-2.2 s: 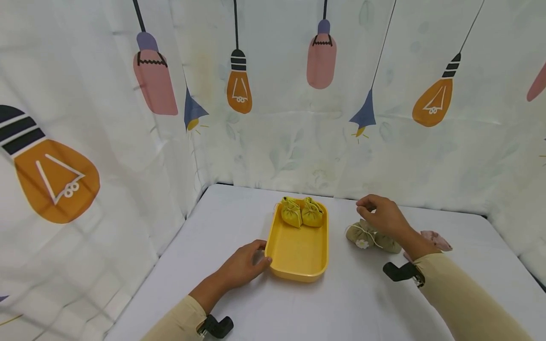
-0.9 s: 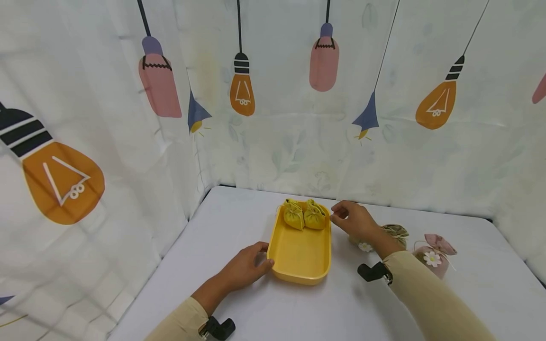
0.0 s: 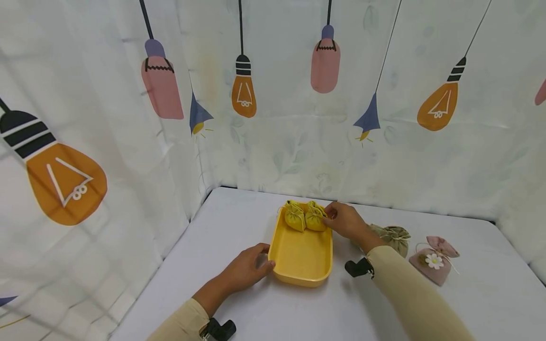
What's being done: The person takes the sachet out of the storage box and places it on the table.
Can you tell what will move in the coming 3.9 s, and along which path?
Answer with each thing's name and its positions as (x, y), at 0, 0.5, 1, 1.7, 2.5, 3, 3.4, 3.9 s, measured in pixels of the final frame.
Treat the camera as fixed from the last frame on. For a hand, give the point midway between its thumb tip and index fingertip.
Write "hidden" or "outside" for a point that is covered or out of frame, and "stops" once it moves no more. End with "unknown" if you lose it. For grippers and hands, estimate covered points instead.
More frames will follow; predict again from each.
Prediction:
yellow drawstring sachet: (316, 219) (315, 219) (317, 218) (336, 222) (362, 236) (371, 243) (381, 246) (394, 251)
right hand: (316, 219) (316, 216) (322, 210) (335, 210) (363, 221) (375, 230) (386, 235) (399, 240)

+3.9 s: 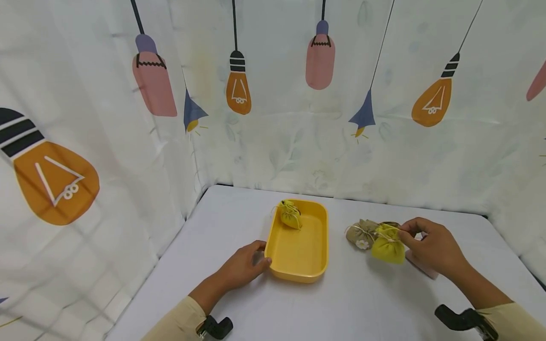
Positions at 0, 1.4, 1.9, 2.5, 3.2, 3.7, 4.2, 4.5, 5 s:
yellow drawstring sachet: (388, 246) (402, 261) stops
right hand: (394, 236) (384, 229) (362, 220) (341, 216) (320, 215) (307, 215) (298, 214) (297, 213) (290, 214)

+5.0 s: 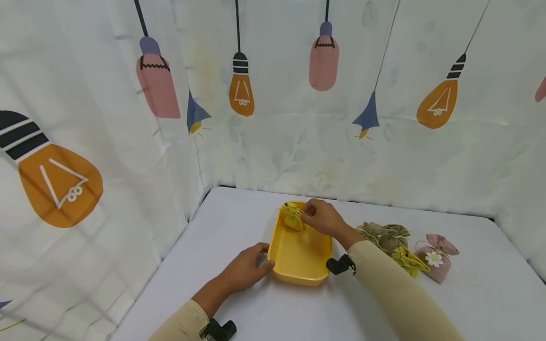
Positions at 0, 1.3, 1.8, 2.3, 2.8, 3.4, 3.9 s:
yellow drawstring sachet: (293, 217) (298, 225) (313, 225) (318, 222) (331, 226) (352, 234) (363, 242)
right hand: (294, 216) (294, 215) (309, 214) (318, 213) (330, 216) (351, 222) (363, 232)

